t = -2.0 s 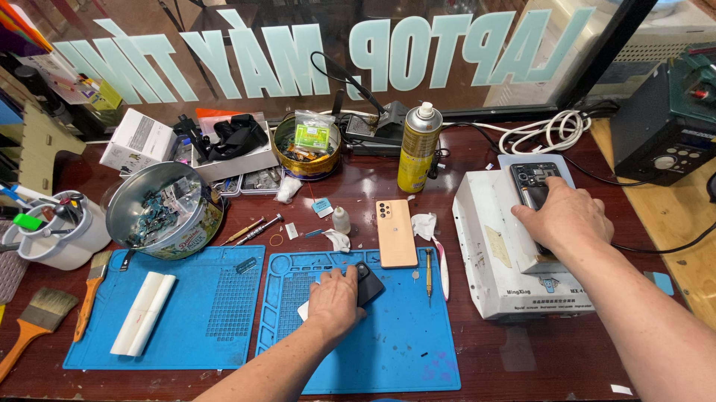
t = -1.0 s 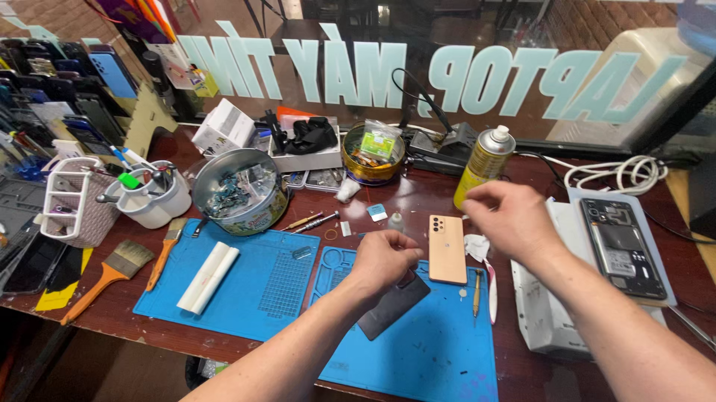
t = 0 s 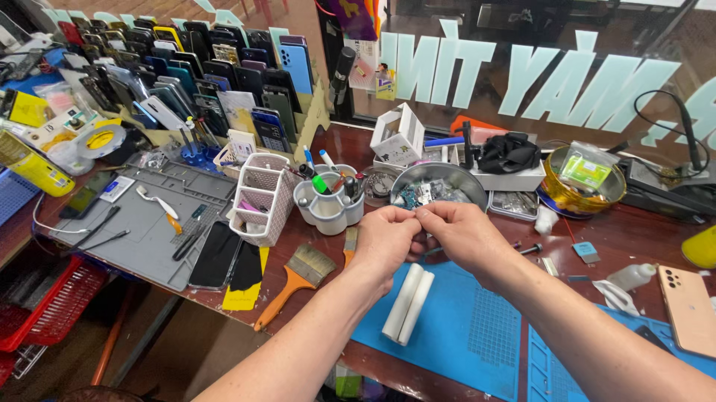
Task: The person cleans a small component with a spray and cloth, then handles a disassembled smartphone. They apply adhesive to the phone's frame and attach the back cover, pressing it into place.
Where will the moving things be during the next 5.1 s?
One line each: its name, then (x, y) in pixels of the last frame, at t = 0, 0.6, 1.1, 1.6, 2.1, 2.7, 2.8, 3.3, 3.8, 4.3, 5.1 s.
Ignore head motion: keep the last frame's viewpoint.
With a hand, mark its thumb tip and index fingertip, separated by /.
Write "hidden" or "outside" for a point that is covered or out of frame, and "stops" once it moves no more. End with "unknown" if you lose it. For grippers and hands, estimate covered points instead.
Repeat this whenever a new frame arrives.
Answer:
yellow T-7000 glue tube: hidden hidden hidden hidden hidden (99, 131) (99, 137) (66, 119) (69, 100) (139, 114) (272, 198)
bunch of yellow rubber bands: hidden hidden hidden hidden hidden hidden hidden (83, 159) (28, 89) (100, 87) (260, 166)
small white glue cap: hidden hidden hidden hidden hidden hidden hidden (74, 118) (86, 68) (143, 67) (283, 143)
left hand: (421, 221)/(422, 222) (340, 182)/(345, 185) (236, 155)/(240, 157) (173, 139)/(177, 142) (122, 119)/(125, 122) (67, 155)/(74, 153) (80, 163)/(89, 158) (84, 160)/(86, 159) (42, 95)/(48, 90) (129, 96)/(136, 92) (285, 168)/(298, 171)
right hand: (420, 213)/(409, 228) (337, 173)/(330, 186) (226, 146)/(226, 159) (158, 127)/(164, 142) (105, 110)/(110, 121) (90, 137)/(99, 126) (94, 142)/(100, 131) (62, 124)/(74, 115) (73, 72)/(81, 78) (136, 65)/(144, 78) (276, 144)/(276, 155)

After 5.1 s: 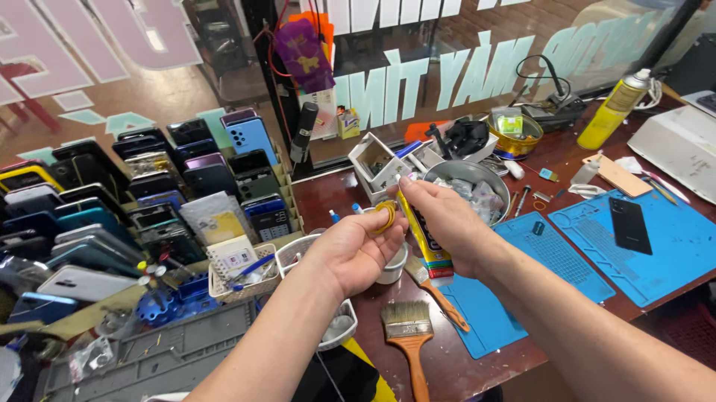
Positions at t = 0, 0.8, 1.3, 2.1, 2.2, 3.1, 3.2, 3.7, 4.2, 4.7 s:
yellow T-7000 glue tube: (425, 232) (566, 197) (708, 196) (709, 169) (702, 167) outside outside outside outside outside
bunch of yellow rubber bands: (384, 214) (519, 181) (652, 180) (607, 173) (596, 175) (586, 185) (588, 180) (595, 181) stops
small white glue cap: (399, 179) (543, 149) (687, 149) (709, 135) (701, 133) outside outside (696, 110) outside outside
left hand: (385, 208)/(395, 206) (521, 176)/(527, 176) (654, 177)/(657, 178) (609, 175)/(606, 174) (599, 177)/(596, 177) (587, 191)/(573, 191) (592, 188)/(575, 185) (641, 114)/(643, 125) outside/(712, 82) outside
right hand: (404, 181)/(384, 198) (553, 148)/(526, 164) (701, 150)/(667, 166) (713, 143)/(696, 147) (708, 142)/(692, 147) outside outside outside outside outside

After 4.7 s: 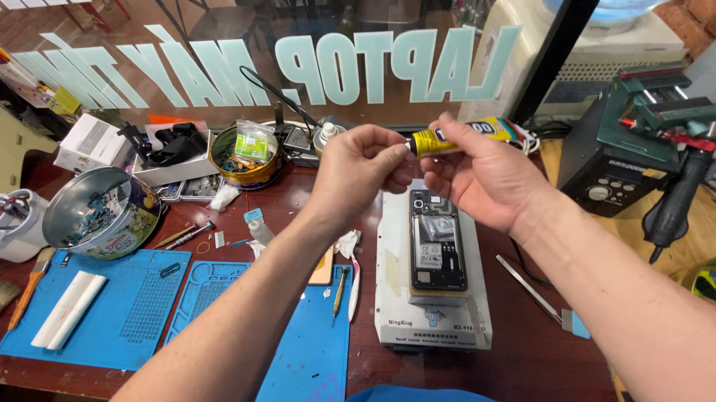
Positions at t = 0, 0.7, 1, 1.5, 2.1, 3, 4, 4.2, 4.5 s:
yellow T-7000 glue tube: (464, 135) (468, 111) (494, 133) (517, 147) (501, 152) (463, 152) (467, 152) stops
small white glue cap: (405, 146) (401, 137) (381, 169) (393, 219) (394, 222) hidden hidden hidden hidden
left hand: (402, 148)/(403, 149) (396, 129)/(401, 152) (380, 163)/(385, 187) (389, 225)/(384, 218) (391, 216)/(384, 212) (440, 268)/(406, 206) stops
right hand: (450, 121)/(436, 129) (444, 117)/(431, 118) (469, 131)/(462, 134) (491, 144)/(485, 148) (475, 150)/(471, 153) (433, 163)/(442, 159) (437, 163)/(444, 158) stops

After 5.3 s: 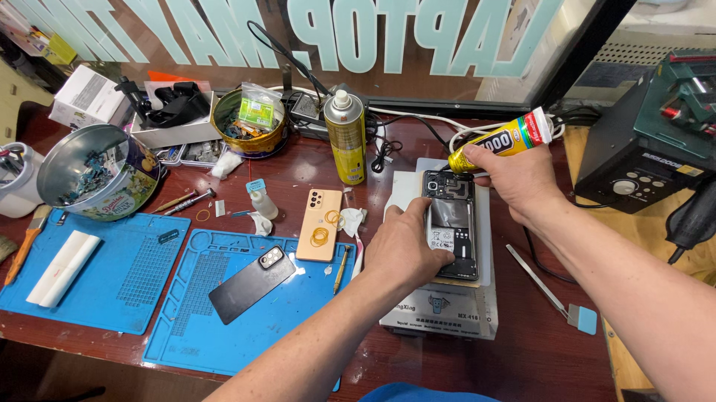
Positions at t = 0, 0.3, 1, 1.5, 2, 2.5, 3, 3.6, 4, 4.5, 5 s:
yellow T-7000 glue tube: (501, 140) (508, 142) (524, 146) (534, 151) (535, 165) (533, 176) (532, 185) (537, 197) (536, 203) (536, 207) (537, 225)
right hand: (467, 150)/(476, 145) (474, 151)/(483, 148) (490, 154)/(502, 149) (501, 157)/(516, 152) (504, 165)/(517, 165) (504, 172)/(514, 173) (503, 182)/(516, 190) (506, 196)/(517, 206) (507, 200)/(519, 211) (507, 207)/(520, 216) (507, 224)/(516, 233)

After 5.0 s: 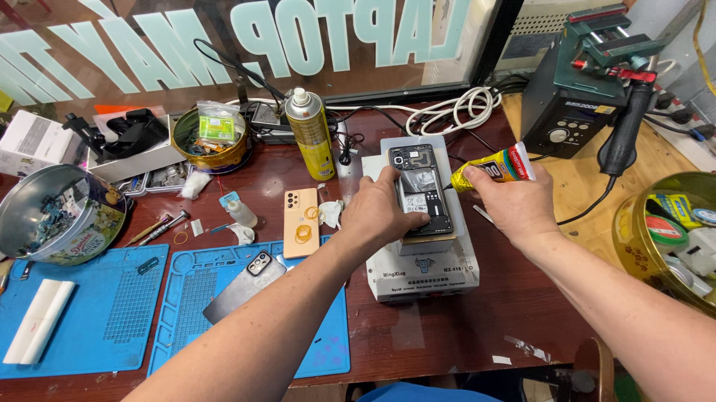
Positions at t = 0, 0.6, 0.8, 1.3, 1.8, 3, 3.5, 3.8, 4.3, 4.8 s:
yellow T-7000 glue tube: (493, 169) (496, 186) (498, 189) (503, 206) (503, 208) (426, 120) (428, 126) (430, 132) (430, 143) (434, 159)
left hand: (427, 225)/(396, 175) (424, 224)/(394, 173) (423, 223)/(393, 172) (423, 224)/(393, 173) (421, 222)/(391, 172) (416, 245)/(387, 189) stops
right hand: (469, 173)/(478, 180) (471, 187)/(482, 192) (471, 192)/(481, 198) (476, 207)/(491, 211) (476, 210)/(488, 215) (410, 128)/(419, 132) (412, 135)/(426, 138) (414, 139)/(428, 143) (415, 149)/(426, 158) (417, 163)/(425, 171)

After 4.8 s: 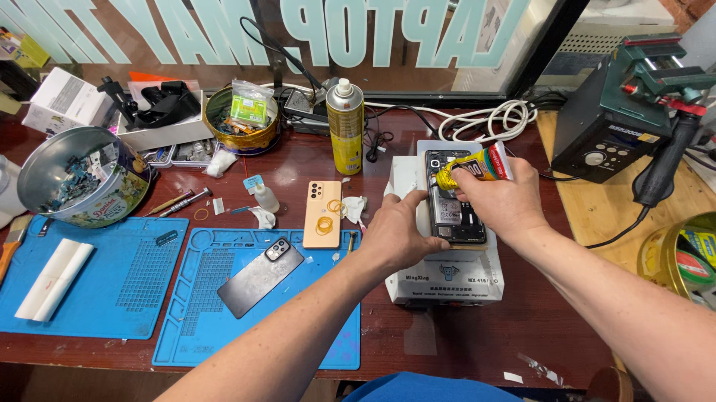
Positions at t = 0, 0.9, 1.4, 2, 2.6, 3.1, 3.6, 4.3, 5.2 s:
yellow T-7000 glue tube: (474, 168) (482, 200) (486, 210) (489, 215) (499, 214) (510, 209) (528, 205) (536, 201) (350, 190)
left hand: (445, 252)/(423, 192) (446, 254)/(423, 194) (446, 255)/(424, 195) (442, 259)/(438, 203) (437, 262)/(437, 204) (442, 262)/(438, 205) (443, 263)/(439, 204) (446, 261)/(436, 205) (343, 149)/(360, 156)
right hand: (457, 170)/(463, 179) (462, 203)/(464, 208) (464, 217)/(468, 223) (466, 221)/(470, 225) (474, 221)/(477, 222) (486, 219)/(490, 221) (501, 219)/(506, 218) (509, 218)/(512, 218) (407, 143)/(387, 112)

